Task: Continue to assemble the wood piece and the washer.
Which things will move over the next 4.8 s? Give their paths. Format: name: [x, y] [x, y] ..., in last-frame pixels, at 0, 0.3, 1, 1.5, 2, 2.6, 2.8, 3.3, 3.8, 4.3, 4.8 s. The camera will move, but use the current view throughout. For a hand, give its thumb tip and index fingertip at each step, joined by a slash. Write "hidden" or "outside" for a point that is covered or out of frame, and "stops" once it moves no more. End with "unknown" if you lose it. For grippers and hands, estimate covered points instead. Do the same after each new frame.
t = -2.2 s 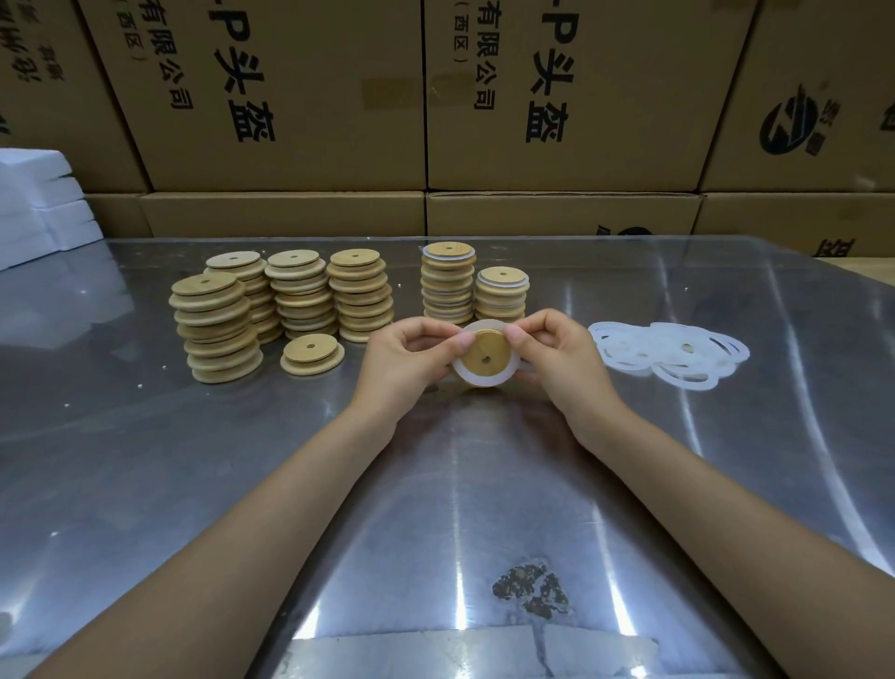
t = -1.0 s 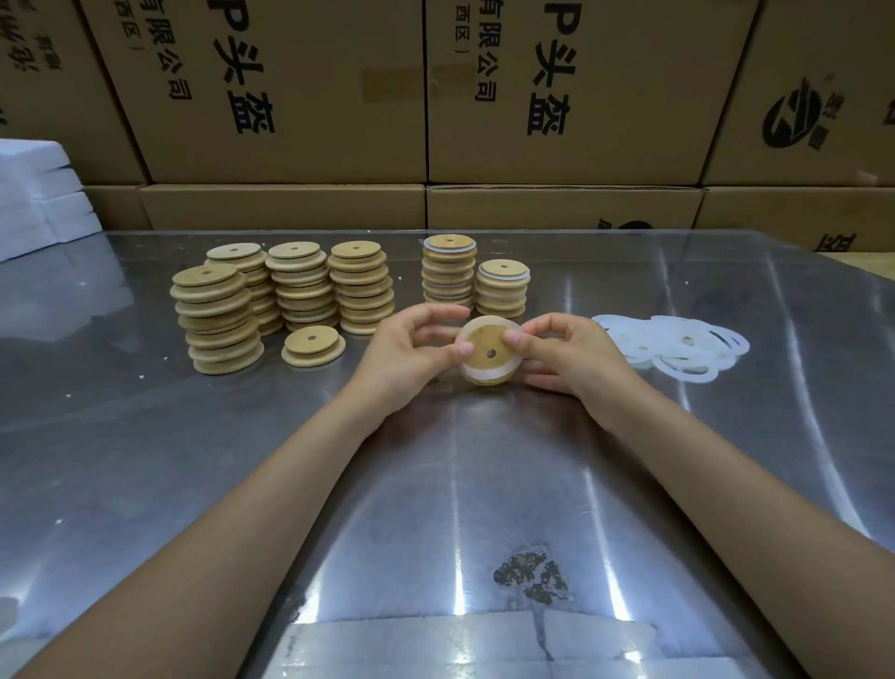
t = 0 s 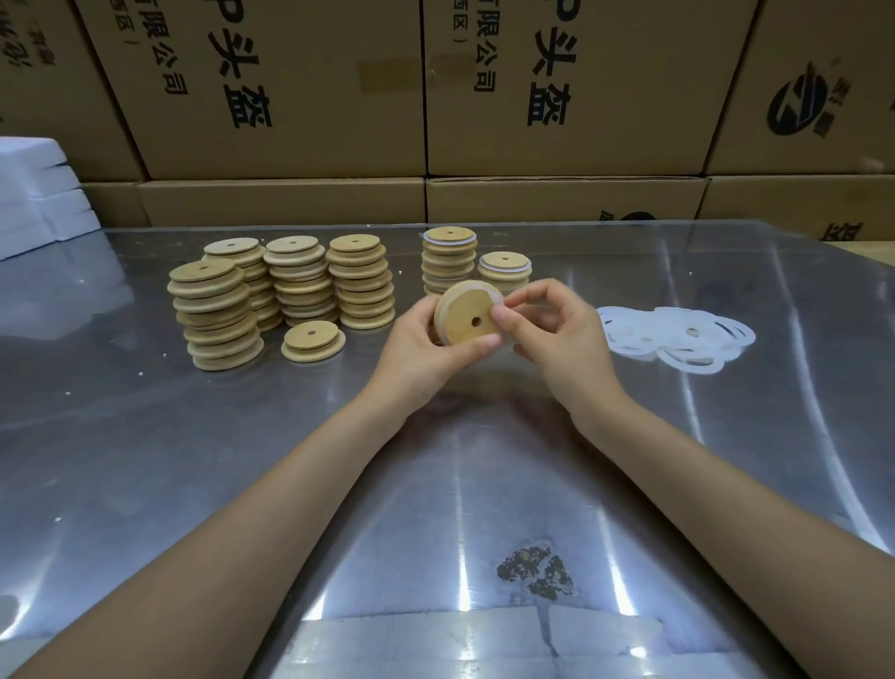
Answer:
round wooden lid: [470, 316] [472, 320] [463, 313] [475, 330] [480, 330] [483, 334] [473, 325] [476, 327] [462, 321] [506, 290] [523, 242]
white ring washer: [470, 316] [473, 323] [463, 313] [475, 332] [480, 330] [483, 334] [473, 325] [476, 327] [462, 320] [506, 288] [523, 240]
round wooden lid: [313, 339] [313, 339] [313, 339] [313, 339] [313, 339] [313, 339] [313, 339] [313, 339] [313, 339] [313, 339] [365, 340]
left hand: [496, 339]/[480, 308] [503, 342]/[474, 320] [496, 333]/[477, 301] [485, 341]/[477, 321] [486, 337]/[475, 328] [498, 352]/[469, 334] [490, 339]/[463, 323] [495, 342]/[465, 323] [473, 307]/[467, 281] [459, 294]/[452, 280] [402, 336]/[359, 316]
right hand: [491, 308]/[506, 308] [495, 304]/[500, 306] [488, 306]/[505, 315] [494, 312]/[500, 313] [492, 307]/[507, 310] [490, 305]/[498, 306] [496, 299]/[501, 307] [501, 298]/[503, 307] [474, 337]/[479, 293] [486, 303]/[512, 279] [505, 250]/[548, 237]

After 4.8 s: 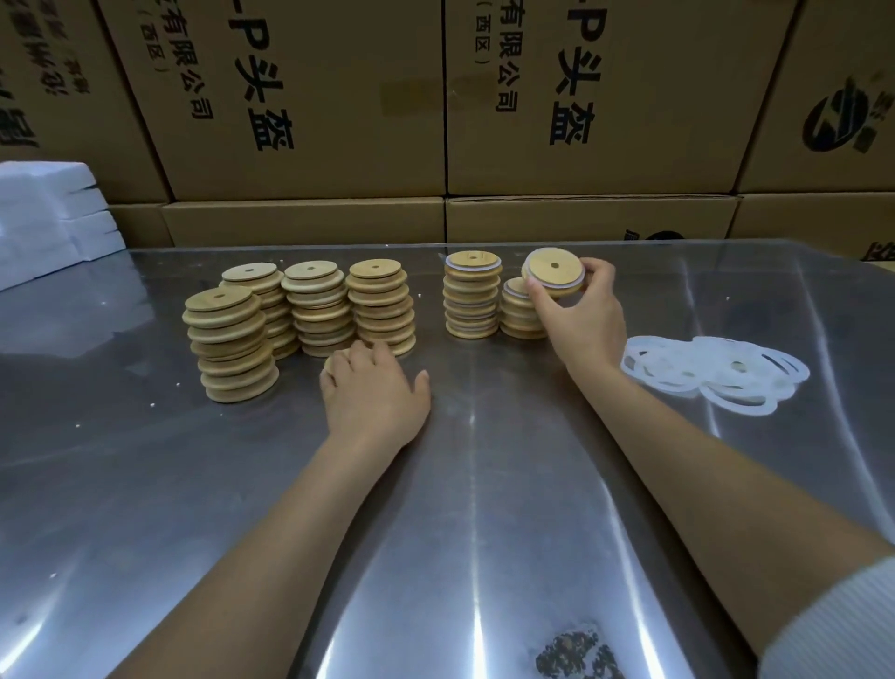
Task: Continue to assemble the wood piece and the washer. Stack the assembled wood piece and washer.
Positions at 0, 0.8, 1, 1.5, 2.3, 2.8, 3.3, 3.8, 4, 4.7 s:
round wooden lid: [554, 270] [530, 277] stops
white ring washer: [554, 269] [530, 276] stops
round wooden lid: [384, 377] [476, 380] [475, 379] [504, 393] [516, 397] [508, 393] [532, 380] stops
white ring washer: hidden hidden hidden hidden [557, 358] [502, 387] [526, 375] stops
left hand: [423, 367]/[377, 344] [503, 388]/[493, 348] [500, 386]/[483, 339] [510, 387]/[507, 353] [527, 401]/[508, 348] [531, 410]/[500, 335] [542, 413]/[519, 344] [501, 360]/[496, 350] [501, 359]/[496, 352] [496, 356]/[496, 359]
right hand: [532, 277]/[577, 262] [522, 276]/[566, 257] [545, 273]/[588, 264] [615, 342]/[605, 323] [572, 332]/[556, 320] [508, 359]/[501, 350] [532, 344]/[526, 343] [531, 342]/[534, 344] [539, 339]/[540, 346] [542, 334]/[544, 345]

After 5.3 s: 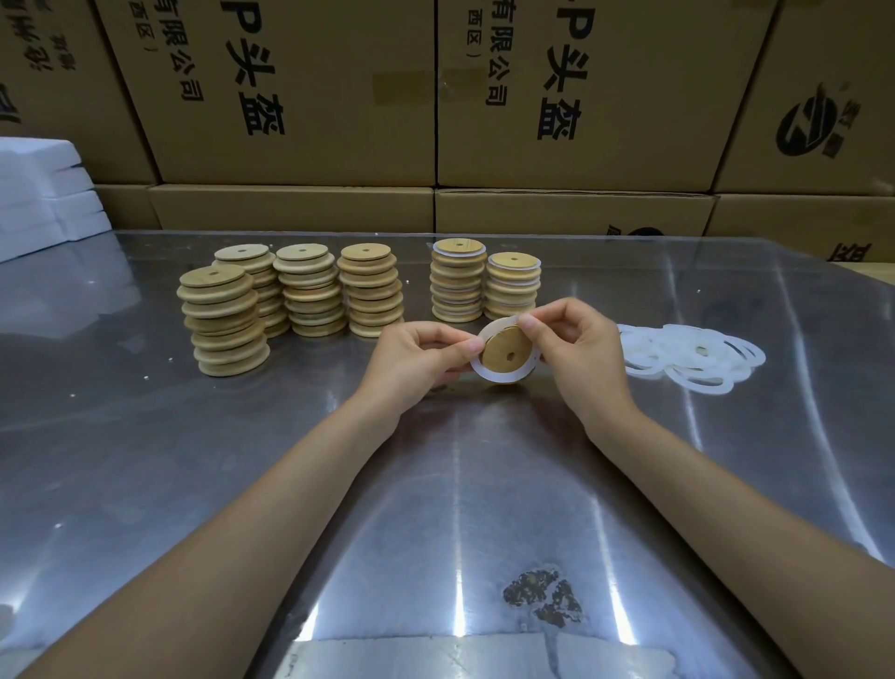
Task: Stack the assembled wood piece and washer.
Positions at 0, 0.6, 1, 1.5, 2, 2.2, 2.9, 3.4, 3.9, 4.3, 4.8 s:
round wooden lid: [506, 351] [509, 349] [503, 351] [496, 335] [487, 360] [482, 352] [475, 336] [471, 343] [465, 335] [460, 329] [480, 338]
white ring washer: [505, 350] [509, 349] [505, 352] [498, 338] [493, 362] [485, 353] [478, 339] [473, 345] [467, 335] [460, 329] [480, 338]
left hand: [482, 343]/[482, 344] [490, 367]/[473, 344] [498, 372]/[498, 340] [487, 353]/[489, 333] [507, 381]/[497, 351] [505, 375]/[494, 341] [498, 353]/[486, 328] [501, 360]/[487, 334] [492, 347]/[480, 323] [484, 333]/[469, 319] [502, 381]/[478, 304]
right hand: [521, 316]/[525, 323] [526, 320]/[529, 326] [516, 321]/[524, 331] [523, 313]/[522, 319] [495, 329]/[500, 329] [499, 320]/[504, 324] [502, 313]/[504, 319] [499, 326]/[504, 330] [495, 320]/[497, 327] [489, 330]/[494, 334] [499, 329]/[503, 335]

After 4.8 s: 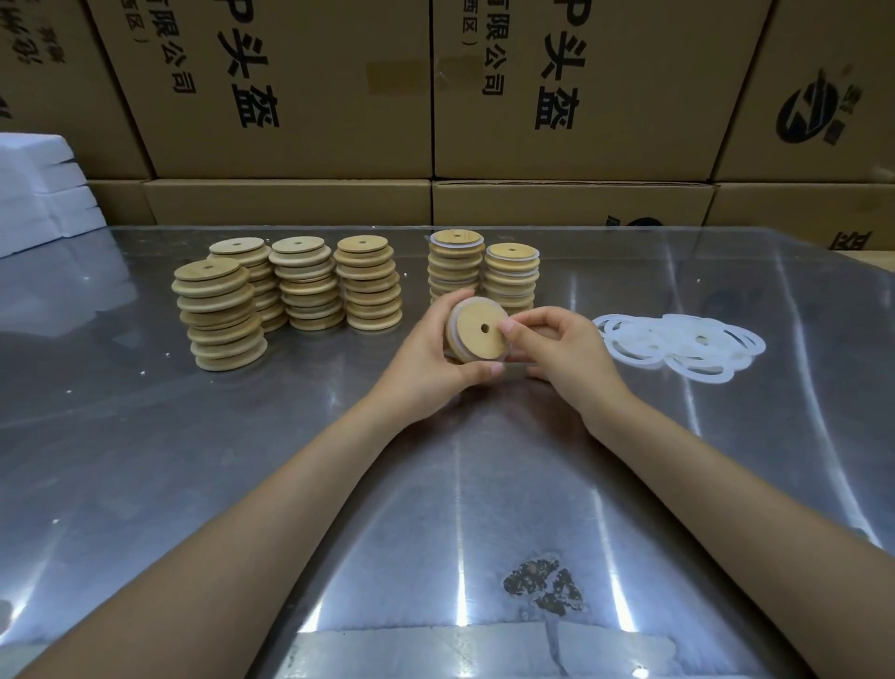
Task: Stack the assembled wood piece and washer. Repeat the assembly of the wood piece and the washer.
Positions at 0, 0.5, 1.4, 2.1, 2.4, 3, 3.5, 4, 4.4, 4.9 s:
round wooden lid: [478, 329] [499, 296] [513, 242] stops
white ring washer: [478, 329] [499, 294] [513, 240] stops
round wooden lid: [210, 274] [210, 274] [210, 274] [210, 274] [193, 272] [478, 333] [510, 372] [507, 371] [497, 369] [516, 361]
white ring washer: hidden hidden hidden hidden hidden hidden [612, 337] [579, 325] [499, 361] [515, 361]
left hand: [501, 372]/[476, 296] [499, 365]/[471, 276] [485, 358]/[473, 299] [342, 295]/[287, 213] [267, 330]/[218, 260] [468, 339]/[481, 317] [532, 402]/[524, 356] [521, 389]/[485, 314] [519, 390]/[481, 309] [520, 391]/[511, 291]
right hand: [498, 320]/[502, 326] [478, 314]/[507, 281] [496, 241]/[536, 224] [552, 352]/[589, 318] [594, 350]/[637, 338] [644, 334]/[634, 353] [629, 342]/[607, 338] [589, 301]/[582, 295] [500, 363]/[492, 347] [512, 340]/[513, 333]

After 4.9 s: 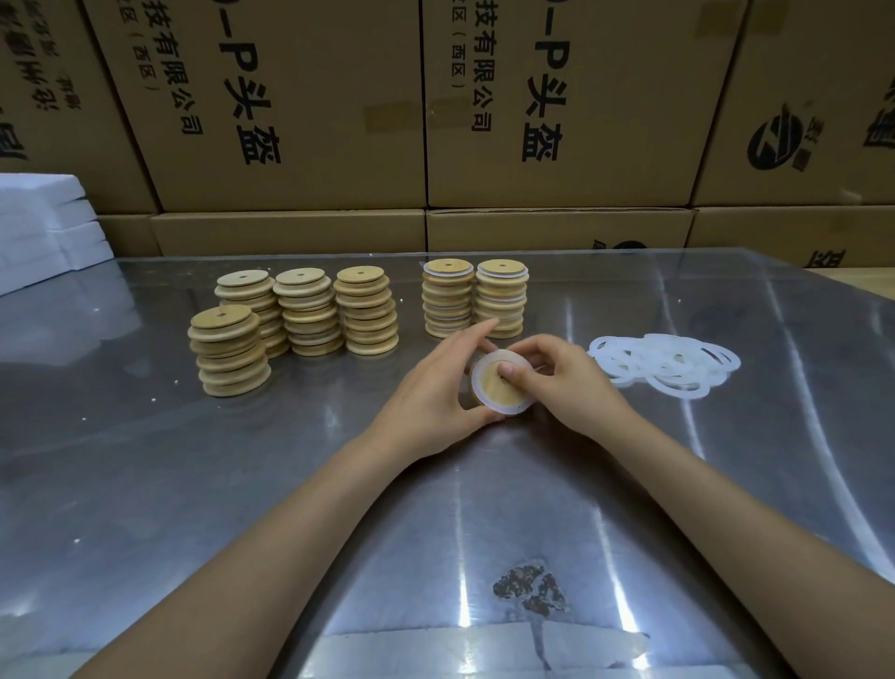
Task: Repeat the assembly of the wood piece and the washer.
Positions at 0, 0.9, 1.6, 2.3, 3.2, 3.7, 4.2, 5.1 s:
round wooden lid: [503, 382] [498, 372] [498, 369] [489, 363] [471, 352] [472, 356] [469, 356] [480, 358]
white ring washer: [503, 382] [497, 370] [499, 371] [491, 365] [473, 354] [475, 358] [470, 357] [480, 357]
left hand: [509, 410]/[498, 317] [485, 359]/[478, 358] [478, 368]/[474, 358] [487, 384]/[484, 364] [499, 377]/[494, 341] [497, 377]/[489, 338] [497, 374]/[487, 339] [495, 370]/[491, 346]
right hand: [500, 362]/[502, 356] [509, 346]/[514, 352] [515, 349]/[519, 354] [512, 342]/[514, 345] [488, 343]/[496, 337] [497, 336]/[504, 341] [497, 340]/[500, 349] [505, 338]/[506, 339]

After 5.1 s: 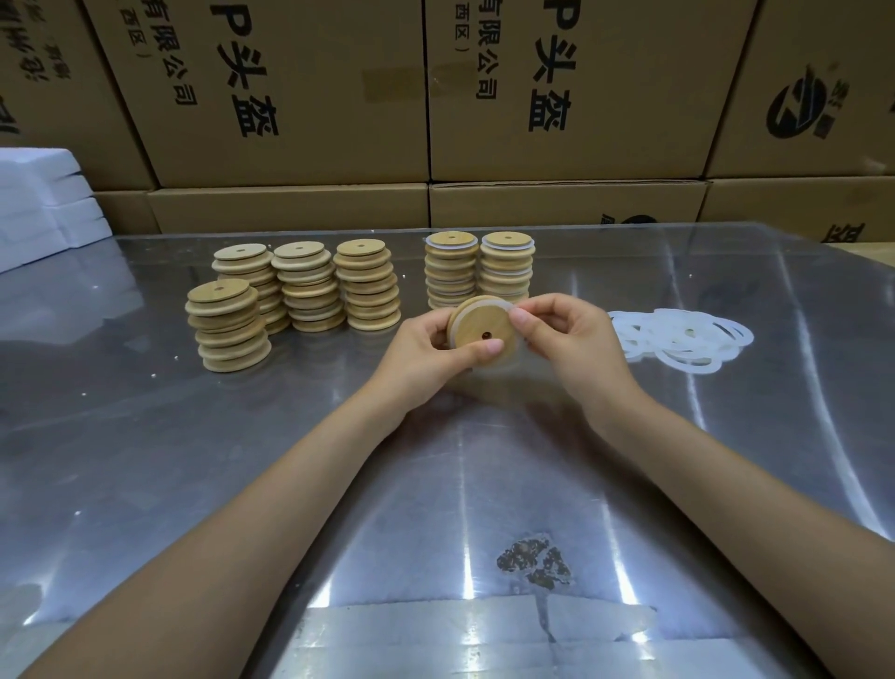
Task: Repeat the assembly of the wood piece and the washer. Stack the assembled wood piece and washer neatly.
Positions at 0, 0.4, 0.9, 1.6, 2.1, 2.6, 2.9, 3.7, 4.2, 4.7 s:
round wooden lid: [484, 330] [482, 331] [473, 324] [474, 320] [467, 308] [473, 315] [477, 314] [484, 340] [535, 333] [555, 307]
white ring washer: [484, 330] [482, 331] [473, 324] [474, 323] [467, 309] [473, 318] [478, 317] [484, 337] [535, 330] [555, 306]
left hand: [499, 343]/[496, 319] [497, 341]/[496, 320] [488, 336]/[485, 315] [487, 334]/[484, 309] [483, 318]/[475, 297] [490, 328]/[482, 303] [493, 331]/[485, 299] [492, 331]/[483, 306] [404, 302]/[379, 261] [277, 311]/[237, 282]
right hand: [510, 311]/[511, 311] [513, 305]/[511, 307] [496, 324]/[505, 324] [492, 322]/[508, 336] [494, 320]/[503, 322] [506, 309]/[507, 306] [513, 304]/[511, 308] [483, 344]/[487, 310] [526, 339]/[554, 319] [553, 317]/[560, 305]

